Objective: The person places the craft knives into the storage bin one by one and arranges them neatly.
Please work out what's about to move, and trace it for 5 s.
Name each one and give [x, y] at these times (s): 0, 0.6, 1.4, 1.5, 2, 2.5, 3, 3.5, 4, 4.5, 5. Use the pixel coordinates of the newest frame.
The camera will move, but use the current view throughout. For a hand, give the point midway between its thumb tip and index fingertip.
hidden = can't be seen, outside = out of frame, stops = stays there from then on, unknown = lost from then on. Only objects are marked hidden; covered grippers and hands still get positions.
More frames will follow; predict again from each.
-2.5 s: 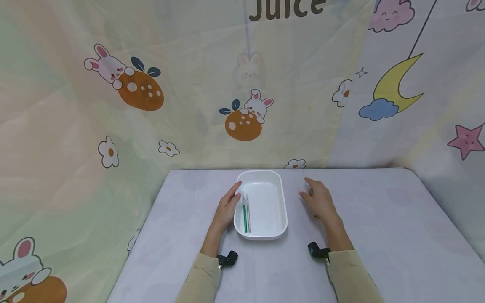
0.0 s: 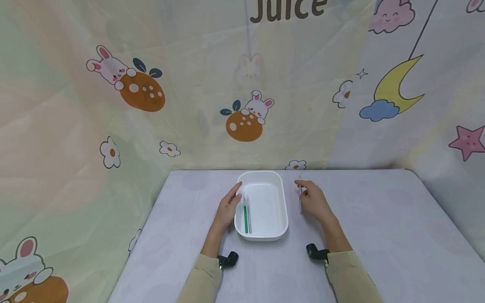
silver craft knife: [300, 195] [299, 187] [290, 184] [289, 184] [285, 184] [277, 187] [271, 189] [267, 190] [261, 192] [257, 192] [257, 197]
right hand: [301, 188] [300, 182] [290, 181] [288, 182] [284, 182] [276, 184] [269, 187] [265, 188] [259, 189] [256, 190] [255, 193]

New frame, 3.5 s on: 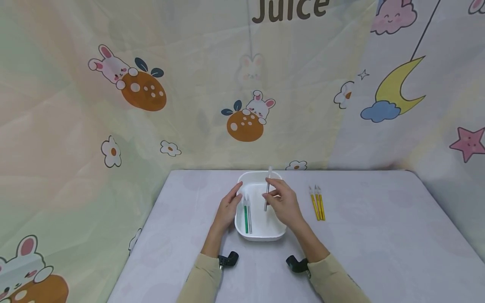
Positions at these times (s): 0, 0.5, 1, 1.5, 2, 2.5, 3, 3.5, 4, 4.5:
silver craft knife: [268, 190] [262, 192] [258, 193] [258, 197] [256, 203] [256, 206] [254, 209] [253, 211] [254, 214] [252, 216]
right hand: [266, 188] [260, 189] [257, 190] [256, 193] [254, 199] [253, 203] [252, 207] [251, 211] [251, 214] [250, 216]

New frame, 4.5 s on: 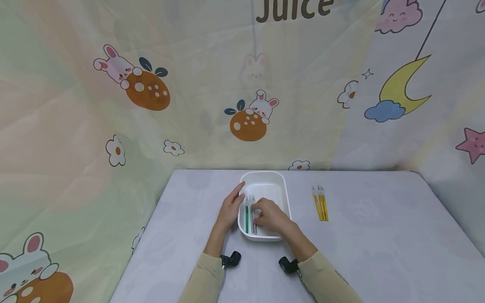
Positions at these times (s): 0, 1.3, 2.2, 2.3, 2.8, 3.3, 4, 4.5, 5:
right hand: [253, 216] [256, 195] [275, 184] [277, 184] [286, 181] [296, 180] [305, 180] [310, 182] [314, 182]

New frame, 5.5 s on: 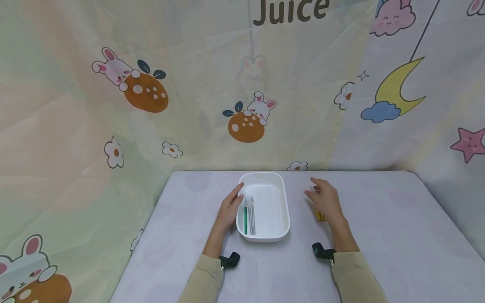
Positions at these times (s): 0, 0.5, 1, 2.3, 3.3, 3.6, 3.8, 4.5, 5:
gold craft knife: hidden hidden [315, 203] [308, 203] [305, 203] [304, 201] [303, 197] [302, 193] [301, 189]
right hand: [312, 185] [309, 190] [309, 192] [305, 201] [302, 200] [302, 196] [302, 193] [301, 188] [300, 185]

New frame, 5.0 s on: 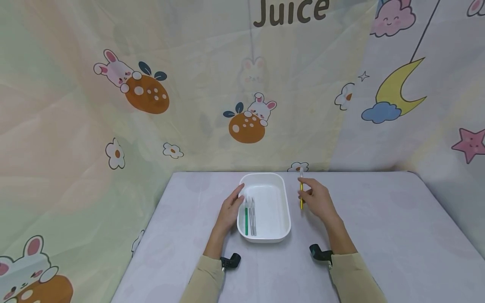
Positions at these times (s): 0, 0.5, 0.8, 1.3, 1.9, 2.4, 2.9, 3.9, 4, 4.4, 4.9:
gold craft knife: [302, 189] [297, 187] [294, 187] [288, 187] [278, 189] [268, 192] [262, 194] [260, 198] [260, 199] stops
right hand: [301, 186] [297, 184] [293, 184] [288, 185] [277, 187] [268, 189] [261, 191] [258, 197] stops

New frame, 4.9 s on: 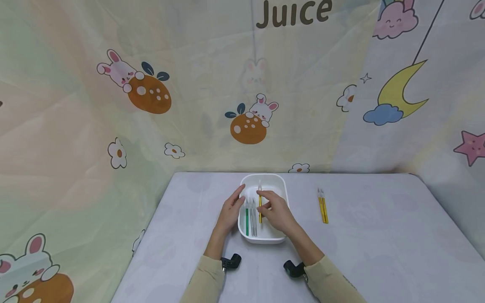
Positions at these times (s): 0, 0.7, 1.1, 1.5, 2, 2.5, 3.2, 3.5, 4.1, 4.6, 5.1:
gold craft knife: [261, 204] [259, 208] [260, 209] [260, 212] [259, 216] stops
right hand: [258, 201] [258, 207] [257, 209] [257, 212] [256, 216] [256, 218] [256, 220] [257, 217] [259, 201] [269, 194] [277, 189]

